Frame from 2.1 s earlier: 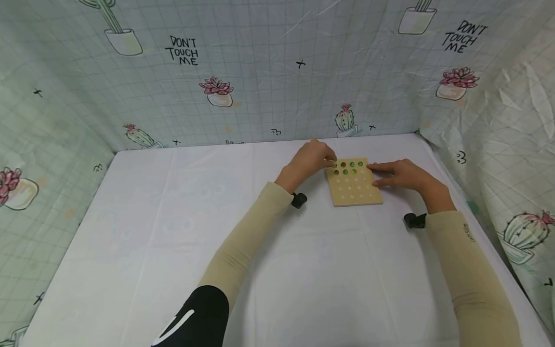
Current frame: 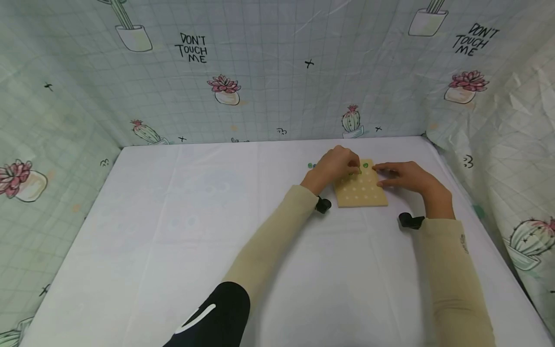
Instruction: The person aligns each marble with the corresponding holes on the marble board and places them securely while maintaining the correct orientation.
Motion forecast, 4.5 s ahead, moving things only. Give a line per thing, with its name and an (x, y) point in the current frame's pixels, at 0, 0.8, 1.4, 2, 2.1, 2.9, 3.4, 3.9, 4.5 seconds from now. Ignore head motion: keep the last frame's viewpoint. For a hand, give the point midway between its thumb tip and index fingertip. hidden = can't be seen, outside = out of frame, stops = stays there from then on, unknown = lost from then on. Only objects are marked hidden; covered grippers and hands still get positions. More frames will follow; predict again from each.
left hand: (358, 171) (370, 170) (370, 170) (372, 171) (372, 171) (349, 158) (321, 159) (307, 164) (311, 167)

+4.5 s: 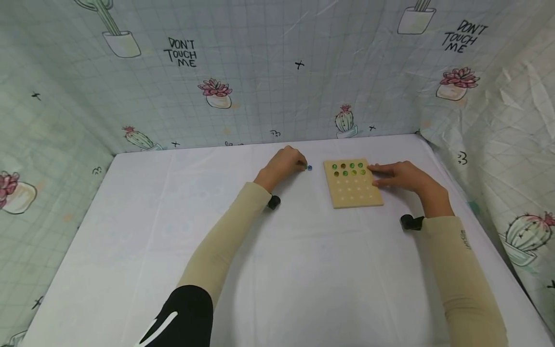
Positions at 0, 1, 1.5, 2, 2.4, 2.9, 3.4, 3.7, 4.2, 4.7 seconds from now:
green glass marble: (305, 168) (303, 167) (301, 168) (310, 171) (321, 174) (335, 175) (339, 177) hidden hidden hidden
left hand: (305, 168) (301, 168) (300, 169) (309, 173) (320, 176) (335, 178) (338, 179) stops

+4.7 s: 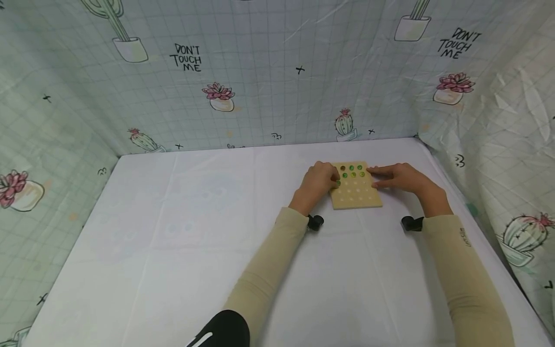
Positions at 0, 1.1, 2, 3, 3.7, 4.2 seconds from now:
left hand: (337, 183) (312, 168) (314, 172) (312, 170) (316, 168) (321, 167)

